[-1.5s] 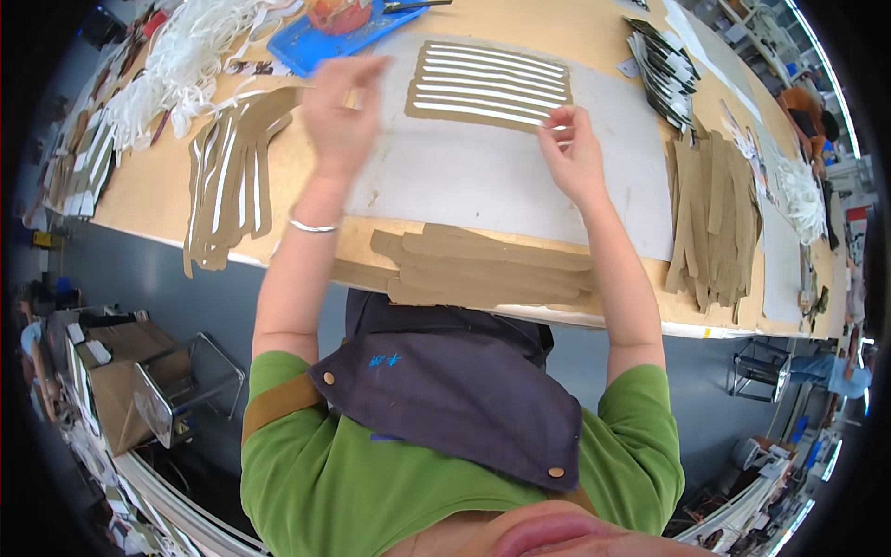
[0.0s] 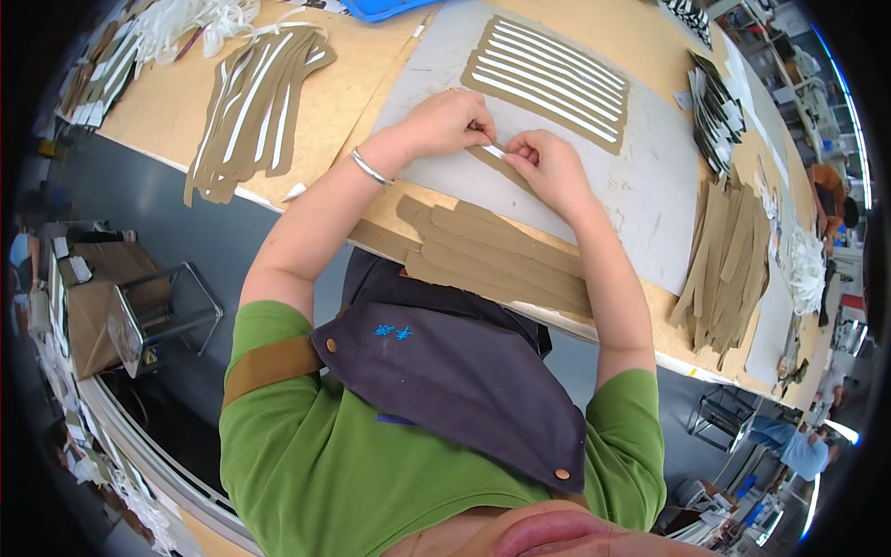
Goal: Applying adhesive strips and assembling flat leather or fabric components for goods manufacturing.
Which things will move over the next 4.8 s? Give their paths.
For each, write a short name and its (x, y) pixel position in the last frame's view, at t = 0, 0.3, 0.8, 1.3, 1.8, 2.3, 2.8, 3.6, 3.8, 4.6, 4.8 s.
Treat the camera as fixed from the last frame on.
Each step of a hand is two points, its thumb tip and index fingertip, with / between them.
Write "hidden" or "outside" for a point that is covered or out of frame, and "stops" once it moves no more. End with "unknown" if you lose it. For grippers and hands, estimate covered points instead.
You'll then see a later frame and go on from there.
tan strip with white tape: (496, 155) (499, 158) (501, 162) (514, 169) (504, 161) (498, 158) (476, 142) (479, 143) (475, 142) hidden hidden
left hand: (484, 142)/(486, 139) (478, 140)/(487, 141) (452, 132)/(476, 130) (483, 174)/(493, 144) (498, 190)/(501, 144) (498, 177)/(498, 128) (519, 207)/(534, 171) (510, 199)/(521, 161) (449, 149)/(444, 109) (468, 160)/(500, 151) (564, 139)/(572, 136)
right hand: (508, 161)/(514, 152) (516, 166)/(514, 158) (525, 177)/(512, 160) (539, 189)/(537, 178) (518, 166)/(520, 159) (533, 181)/(533, 173) (555, 198)/(554, 189) (571, 218)/(553, 195) (563, 214)/(552, 198) (627, 233)/(622, 217) (628, 148)/(621, 132)

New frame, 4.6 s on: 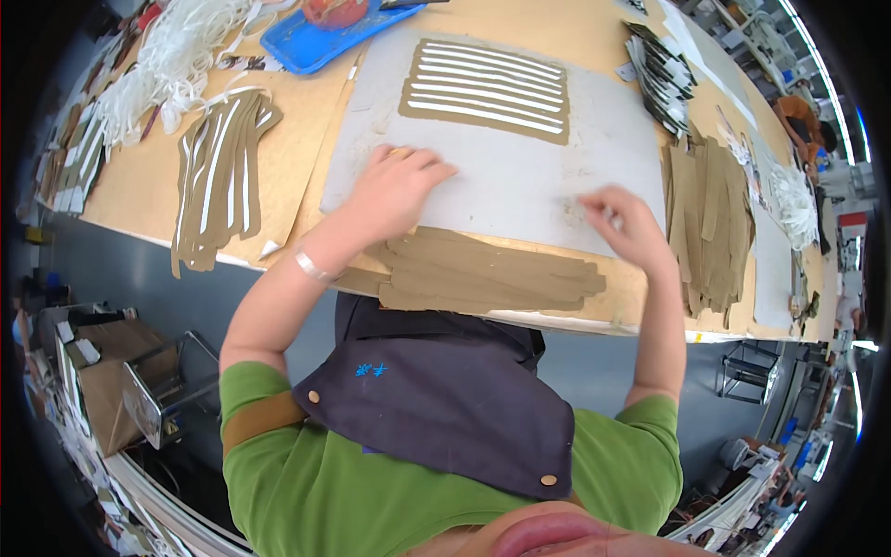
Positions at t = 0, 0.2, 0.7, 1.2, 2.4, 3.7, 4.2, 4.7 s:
tan strip with white tape: (484, 116) (486, 114) (391, 56) (453, 170) (444, 172) (464, 180) (465, 180) (440, 165)
left hand: (420, 187)/(448, 171) (511, 142)/(518, 137) (352, 49)/(361, 49) (477, 179)/(485, 168) (427, 160)/(431, 159) (462, 206)/(455, 158) (465, 203)/(459, 156) (489, 222)/(499, 185)
right hand: (591, 218)/(583, 203) (578, 134)/(567, 120) (571, 137)/(558, 123) (528, 160)/(525, 142) (460, 176)/(458, 169) (477, 181)/(478, 174) (508, 197)/(509, 189) (518, 200)/(517, 194)

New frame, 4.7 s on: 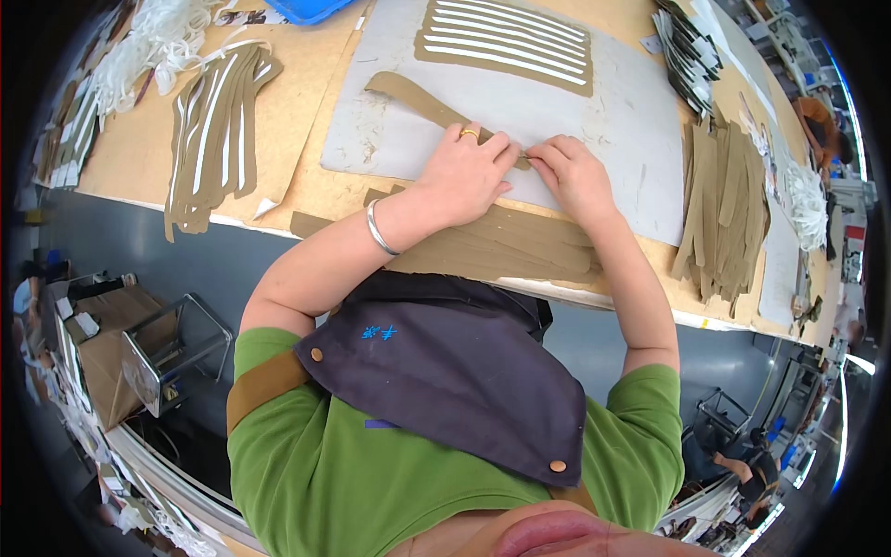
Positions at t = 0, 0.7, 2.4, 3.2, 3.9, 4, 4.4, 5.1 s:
tan strip with white tape: (505, 60) (505, 60) outside (526, 166) (474, 137) (472, 136) (474, 141) (487, 135)
left hand: (503, 183)/(515, 145) (490, 172)/(492, 134) outside (432, 138)/(439, 121) (461, 127)/(465, 123) (460, 126)/(466, 124) (426, 126)/(450, 123) (458, 144)/(467, 114)
right hand: (535, 162)/(533, 156) (548, 178)/(527, 158) (576, 90)/(570, 72) (595, 193)/(602, 179) (486, 140)/(488, 132) (488, 139)/(487, 132) (503, 153)/(486, 136) (510, 144)/(505, 134)

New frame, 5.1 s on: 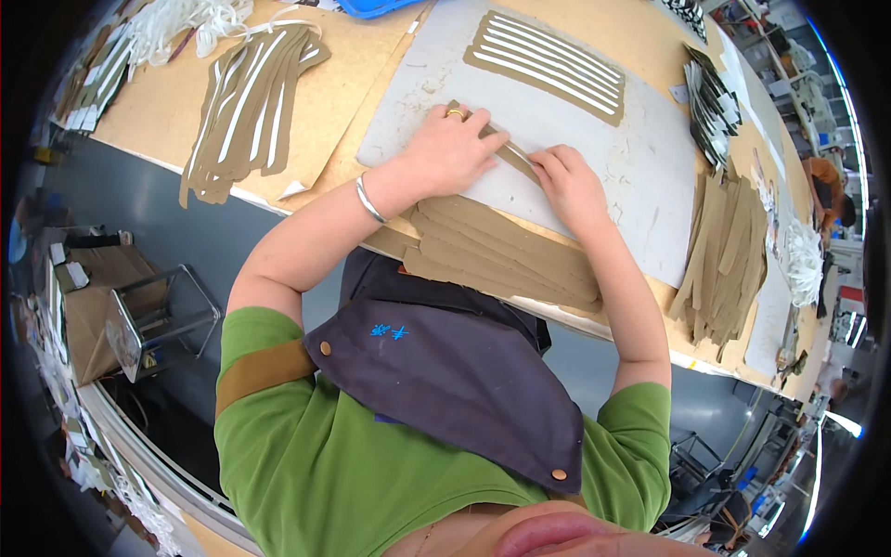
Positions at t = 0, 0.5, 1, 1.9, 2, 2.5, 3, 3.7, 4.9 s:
tan strip with white tape: (519, 159) (505, 147) (510, 149) (515, 149) (516, 155) (477, 126) (475, 126) (478, 125) (512, 155)
left hand: (488, 162)/(501, 135) (490, 165)/(490, 124) (492, 167)/(503, 132) (508, 185)/(514, 145) (502, 180)/(503, 139) (510, 184)/(519, 148) (516, 182)/(539, 160) (473, 134)/(458, 93) (455, 136)/(482, 121)
right hand: (537, 170)/(534, 160) (515, 147)/(514, 137) (522, 153)/(519, 145) (541, 171)/(540, 163) (543, 172)/(542, 164) (545, 171)/(544, 164) (562, 182)/(554, 171) (553, 186)/(553, 174) (576, 194)/(574, 182)

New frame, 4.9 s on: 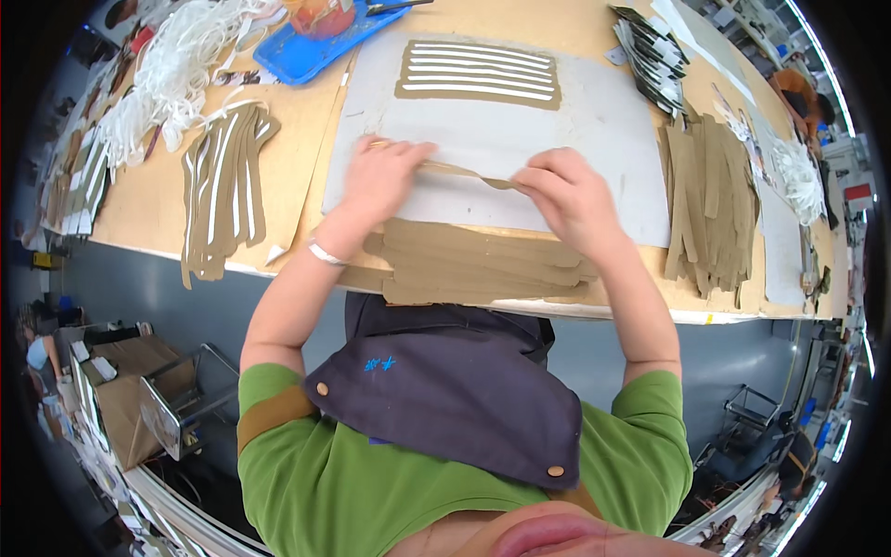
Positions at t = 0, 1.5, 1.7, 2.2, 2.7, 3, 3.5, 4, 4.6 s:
tan strip with white tape: (477, 89) (419, 140) (450, 175) (450, 170) (452, 169) (484, 181) (443, 156) (448, 163) (464, 167)
left hand: (408, 169)/(428, 148) (440, 129)/(442, 122) (436, 181)/(439, 159) (417, 177)/(417, 148) (433, 168)/(430, 155) (430, 160)/(427, 150) (424, 147)/(437, 144) (413, 149)/(436, 148) (441, 182)/(439, 149)
right hand: (526, 189)/(518, 178) (507, 122)/(506, 106) (569, 188)/(567, 174) (539, 206)/(531, 188) (542, 192)/(547, 183) (489, 165)/(493, 148) (449, 160)/(454, 151) (462, 166)/(455, 158) (482, 175)/(480, 166)

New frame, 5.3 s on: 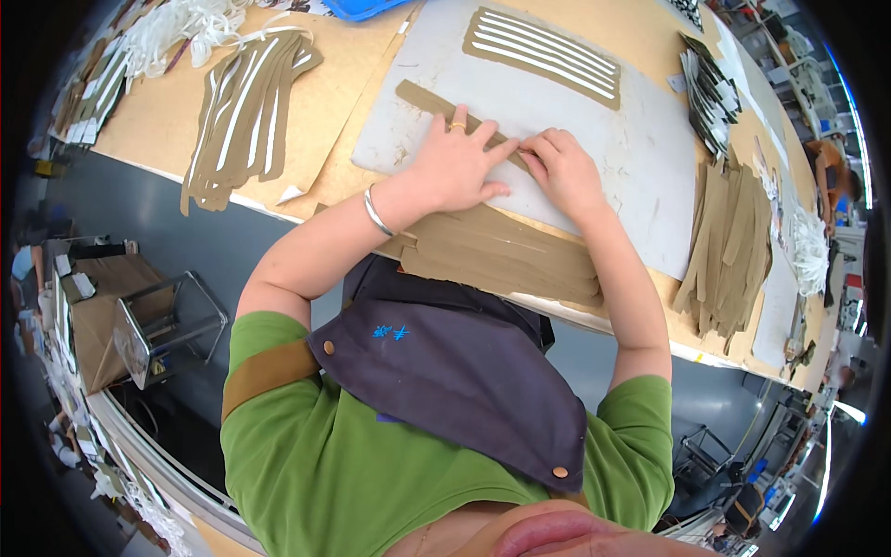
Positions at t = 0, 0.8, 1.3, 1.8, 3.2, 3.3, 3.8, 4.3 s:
tan strip with white tape: (497, 141) (477, 130) (479, 134) (480, 131) (501, 218) hidden hidden hidden
tan strip with white tape: (544, 65) (544, 65) (544, 65) (544, 65) (544, 65) (544, 65) (544, 48) (362, 11)
left hand: (500, 184)/(499, 134) (525, 206)/(542, 163) (476, 159)/(471, 114) (464, 150)/(458, 103) (472, 128)/(486, 104) (531, 98)/(537, 90) (531, 39)/(531, 45) (430, 9)/(424, 7)
right hand: (526, 156)/(527, 151) (566, 184)/(562, 175) (580, 197)/(563, 180) (572, 194)/(565, 176) (618, 145)/(617, 138) (626, 111)/(620, 100) (616, 116)/(605, 95) (588, 86)/(593, 71)

